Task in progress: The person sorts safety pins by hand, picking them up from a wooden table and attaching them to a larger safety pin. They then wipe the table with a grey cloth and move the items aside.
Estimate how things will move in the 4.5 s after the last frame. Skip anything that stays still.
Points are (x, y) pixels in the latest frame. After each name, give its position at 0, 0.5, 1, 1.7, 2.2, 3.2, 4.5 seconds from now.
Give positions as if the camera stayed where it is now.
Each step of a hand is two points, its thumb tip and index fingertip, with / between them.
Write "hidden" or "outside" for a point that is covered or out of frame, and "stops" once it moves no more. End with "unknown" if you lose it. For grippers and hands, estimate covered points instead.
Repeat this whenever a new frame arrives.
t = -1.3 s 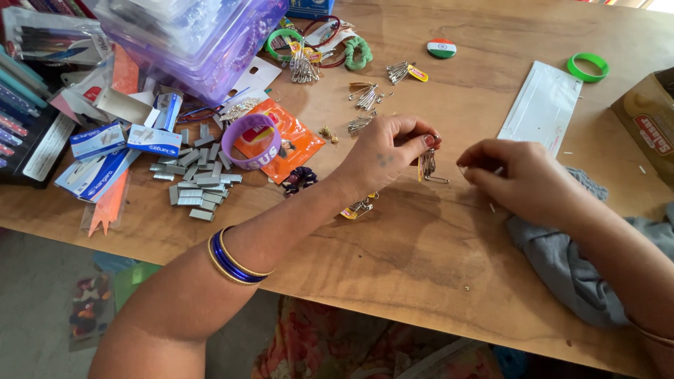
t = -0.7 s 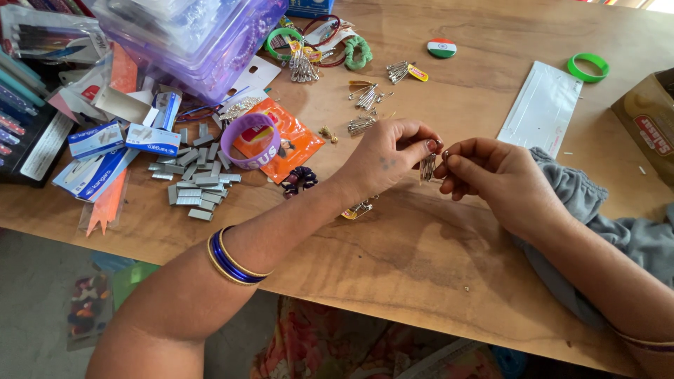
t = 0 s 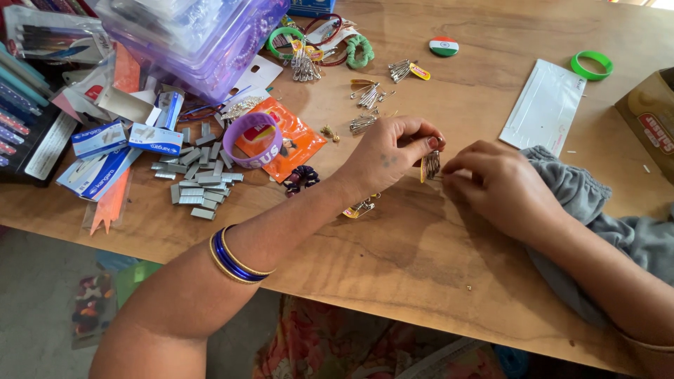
bunch of safety pins with yellow tag: (431, 163) (427, 162) (429, 164) (432, 167) (432, 167) (435, 187) (441, 190)
single silver safety pin: (443, 179) (455, 168) (455, 154) (445, 154) hidden hidden hidden
left hand: (434, 141)/(441, 142) (431, 139)/(437, 140) (434, 143)/(439, 142) (438, 147)/(442, 146) (438, 146)/(442, 146) (451, 164)/(459, 156) (449, 175)/(460, 162)
right hand: (450, 179)/(449, 169) (470, 162)/(459, 158) (461, 158)/(456, 143) (455, 160)/(450, 152) (455, 160)/(450, 152) (462, 165)/(457, 155) (465, 168)/(465, 161)

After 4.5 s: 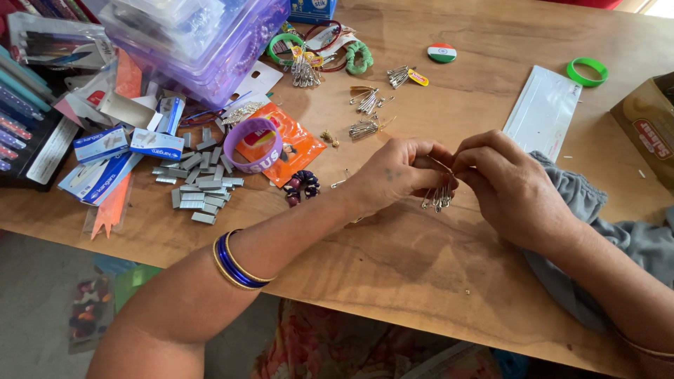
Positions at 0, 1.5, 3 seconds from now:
bunch of safety pins with yellow tag: (438, 194) (518, 144) hidden
left hand: (446, 178)/(457, 166) (439, 165)/(443, 154) (537, 271)/(561, 226)
right hand: (461, 172)/(461, 164) (528, 121)/(522, 115) unknown

